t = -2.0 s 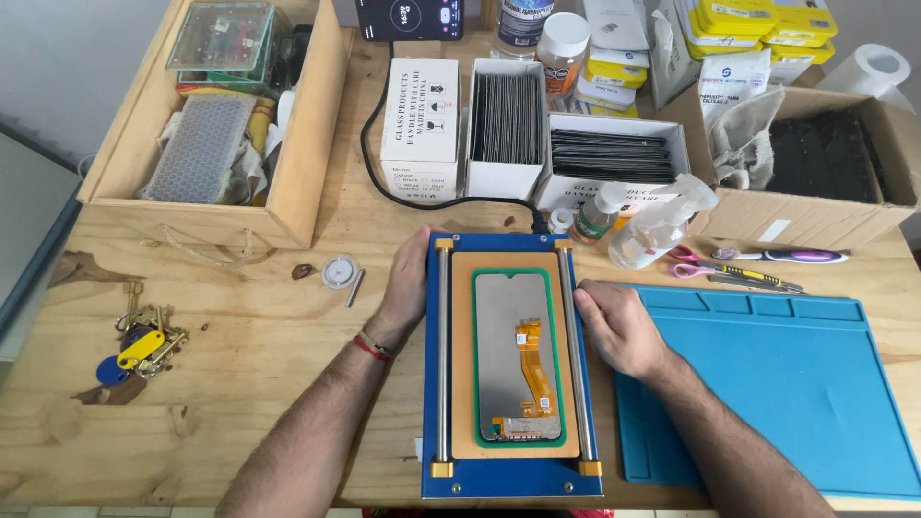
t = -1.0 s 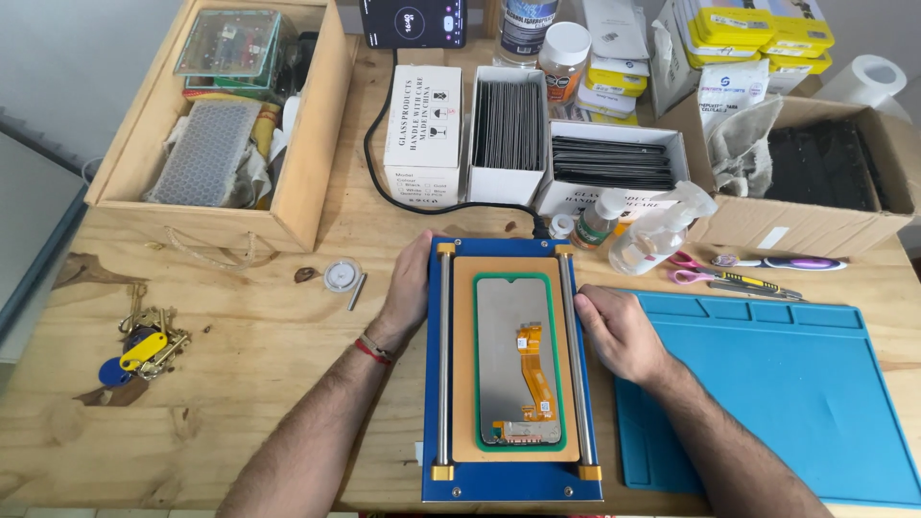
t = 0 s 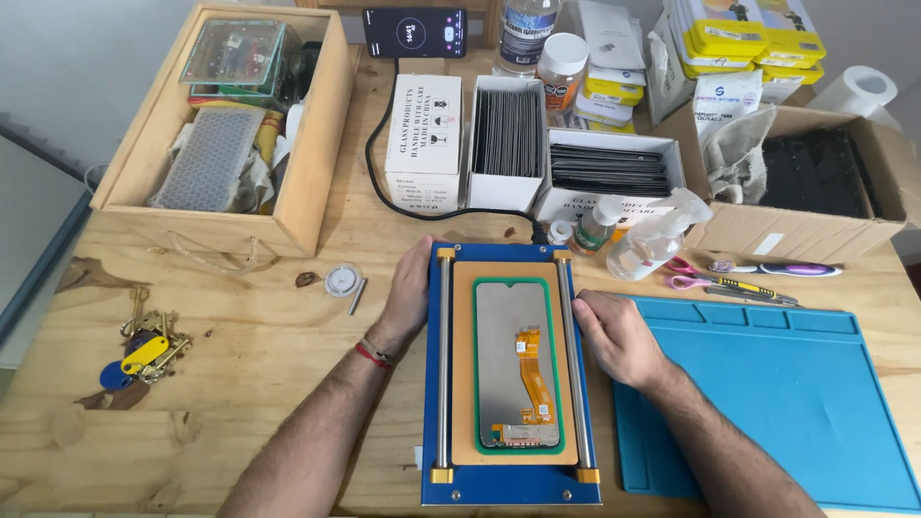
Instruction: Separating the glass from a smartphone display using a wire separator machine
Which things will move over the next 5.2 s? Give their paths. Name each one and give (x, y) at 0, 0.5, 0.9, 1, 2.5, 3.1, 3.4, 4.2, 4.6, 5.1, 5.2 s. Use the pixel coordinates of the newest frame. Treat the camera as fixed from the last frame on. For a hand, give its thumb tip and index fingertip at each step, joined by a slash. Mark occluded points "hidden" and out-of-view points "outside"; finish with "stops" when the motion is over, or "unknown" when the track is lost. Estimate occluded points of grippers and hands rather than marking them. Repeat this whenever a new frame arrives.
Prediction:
small round spool of cutting wire: (341, 282) (341, 282) (341, 282) (341, 282) (341, 282) (341, 282) (341, 282) (346, 279) (355, 276) (366, 267) (369, 265)
left hand: (426, 232)/(455, 249) (428, 233)/(454, 249) (425, 231)/(450, 252) (426, 230)/(452, 252) (424, 229)/(453, 251) (426, 233)/(456, 252) (426, 233)/(456, 251) (365, 285)/(334, 268) (370, 292)/(347, 259) (373, 288)/(372, 282) (379, 275)/(376, 266)

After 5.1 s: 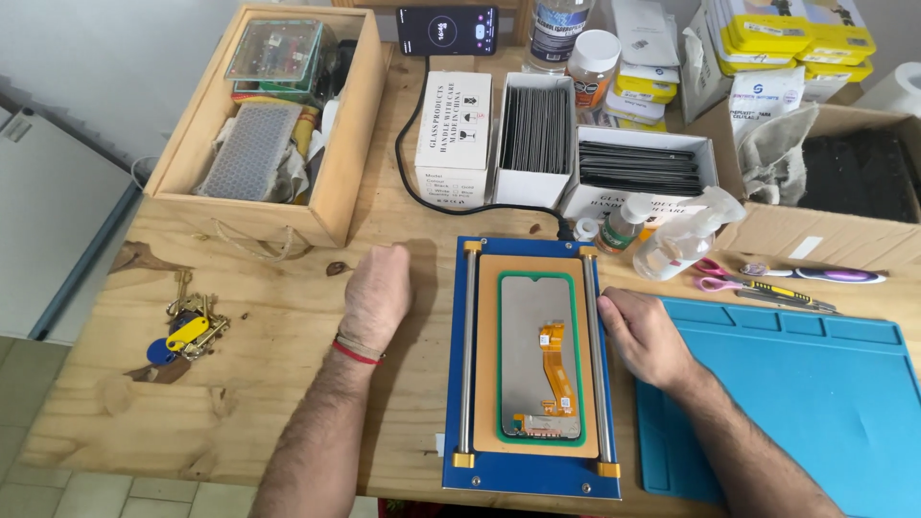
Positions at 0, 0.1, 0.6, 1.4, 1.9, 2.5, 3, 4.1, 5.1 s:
small round spool of cutting wire: (391, 259) (394, 256) (404, 255) (427, 273) (441, 283) (418, 288) (409, 284) stops
thin metal rod wire handle: hidden hidden hidden hidden hidden (674, 334) hidden hidden (721, 352)
left hand: (397, 279)/(397, 274) (403, 266)/(400, 257) (446, 258)/(436, 233) (532, 405)/(550, 390) (460, 300)/(454, 263) (426, 293)/(450, 295) (441, 290)/(443, 296) (446, 277)/(438, 296) (447, 283)/(433, 301)
right hand: (607, 297)/(614, 331) (607, 297)/(613, 330) (636, 293)/(634, 307) (569, 434)/(551, 411) (661, 299)/(657, 290) (669, 291)/(672, 301) (673, 303)/(663, 321) (726, 336)/(720, 367) (718, 342)/(720, 369)

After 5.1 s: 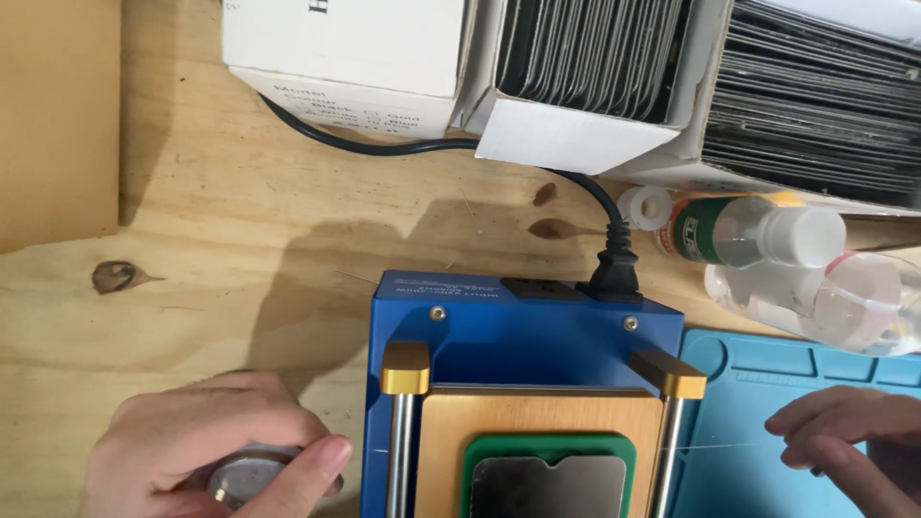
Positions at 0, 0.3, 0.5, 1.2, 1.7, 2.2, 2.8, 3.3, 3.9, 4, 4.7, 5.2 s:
small round spool of cutting wire: (250, 478) (251, 473) (262, 450) (264, 441) (285, 441) (266, 428) (252, 421) (245, 417) (248, 419) (248, 419) (256, 425) (235, 453)
thin metal rod wire handle: (820, 469) (811, 469) (783, 456) (743, 453) (736, 448) (719, 448) (723, 463) (749, 458) (793, 517) outside hidden hidden
left hand: (354, 428)/(320, 477) (353, 425)/(320, 476) (353, 424)/(330, 467) (326, 411)/(322, 443) (344, 412)/(339, 445) (322, 396)/(318, 430) (296, 390)/(298, 399) (281, 383)/(286, 392) (280, 387)/(285, 398) (279, 387)/(286, 398) (297, 395)/(296, 418) (267, 435)/(294, 455)
right hand: (810, 432)/(790, 458) (798, 434)/(786, 450) (760, 413)/(760, 435) (729, 410)/(722, 427) (721, 407)/(718, 424) (704, 411)/(699, 421) (695, 426)/(695, 438) (725, 411)/(717, 431) (773, 469)/(763, 493) (771, 472)/(764, 495) (769, 418)/(765, 444) (827, 435)/(813, 453)

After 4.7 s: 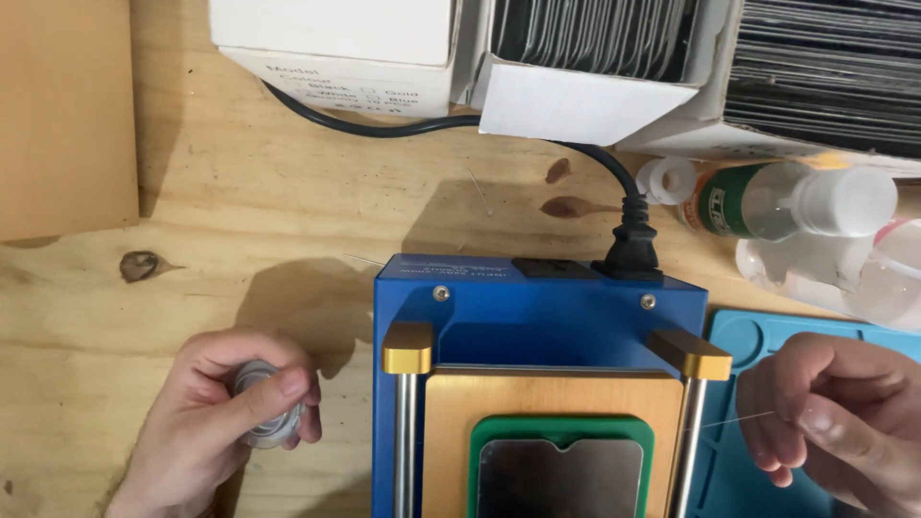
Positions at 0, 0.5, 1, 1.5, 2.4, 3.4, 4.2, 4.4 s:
small round spool of cutting wire: (266, 404) (233, 427) (236, 431) (233, 436) (226, 463) (258, 422) (254, 414) (258, 422)
thin metal rod wire handle: hidden hidden hidden hidden hidden (846, 462) (822, 454) (818, 453)
left hand: (305, 376)/(306, 399) (261, 409)/(293, 430) (261, 419)/(301, 439) (257, 412)/(296, 421) (265, 450)/(296, 466) (311, 396)/(316, 431) (316, 389)/(306, 421) (322, 394)/(306, 438)
right hand: (798, 399)/(794, 428) (865, 417)/(849, 437) (878, 437)/(888, 466) (900, 410)/(873, 419) (891, 442)/(881, 471) (825, 402)/(830, 433) (785, 407)/(789, 430) (788, 405)/(792, 427)

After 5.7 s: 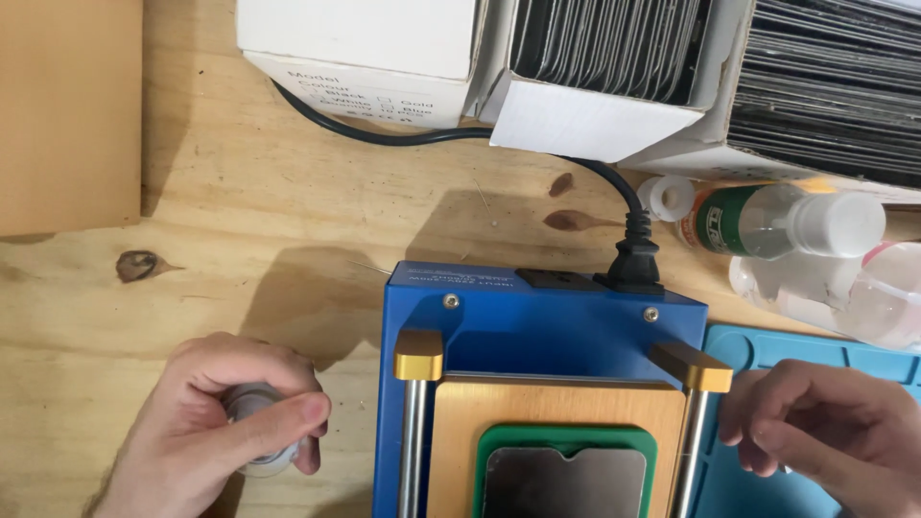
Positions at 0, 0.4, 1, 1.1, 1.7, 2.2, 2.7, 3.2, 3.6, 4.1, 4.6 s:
small round spool of cutting wire: (263, 429) (282, 431) (262, 415) (274, 418) (268, 418) (286, 428) (268, 425) (262, 420) (284, 427) (272, 418) (261, 412)
thin metal rod wire handle: (787, 468) (783, 469) (755, 473) (755, 468) (753, 462) (751, 457) hidden hidden hidden hidden hidden
left hand: (326, 404)/(310, 445) (344, 408)/(328, 442) (328, 391)/(318, 424) (337, 395)/(328, 427) (339, 395)/(320, 432) (350, 410)/(333, 430) (340, 404)/(314, 447) (327, 402)/(310, 435) (346, 412)/(327, 442) (340, 399)/(317, 444) (328, 391)/(312, 431)
right hand: (750, 424)/(754, 446) (743, 423)/(749, 448) (723, 435)/(729, 450) (721, 427)/(728, 448) (723, 427)/(729, 439) (714, 415)/(725, 433) (726, 424)/(732, 440) (696, 436)/(707, 456) (695, 423)/(702, 441) (733, 445)/(727, 451) (705, 455)/(700, 469)

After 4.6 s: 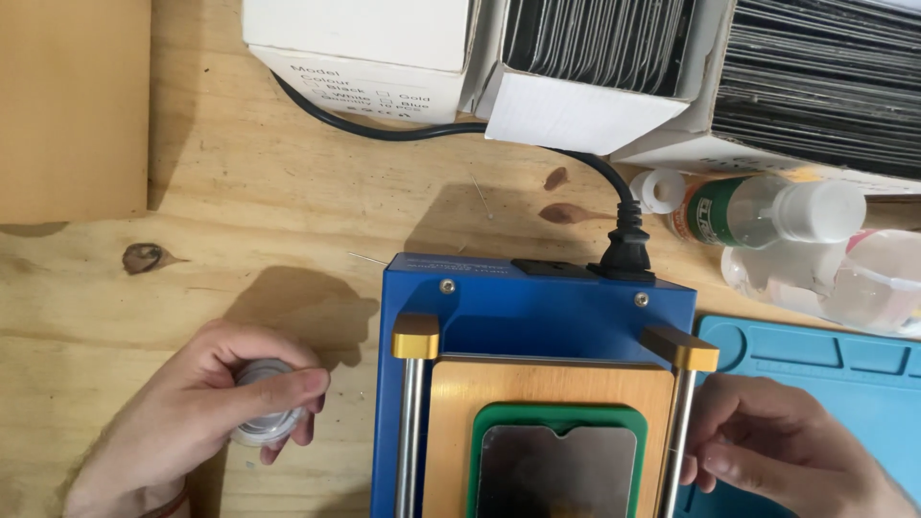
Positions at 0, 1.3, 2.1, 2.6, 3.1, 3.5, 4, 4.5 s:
small round spool of cutting wire: (266, 401) (284, 434) (277, 416) (268, 414) (267, 423) (275, 430) (218, 464) outside
left hand: (331, 382)/(316, 421) (325, 409)/(328, 438) (311, 390)/(315, 420) (316, 392)/(325, 414) (302, 396)/(324, 425) (315, 395)/(331, 426) (247, 437)/(274, 456) (226, 500)/outside
right hand: (701, 443)/(696, 458) (785, 453)/(770, 461) (708, 512)/(698, 516) (702, 458)/(684, 427) (704, 445)/(669, 403) (694, 444)/(683, 431) stops

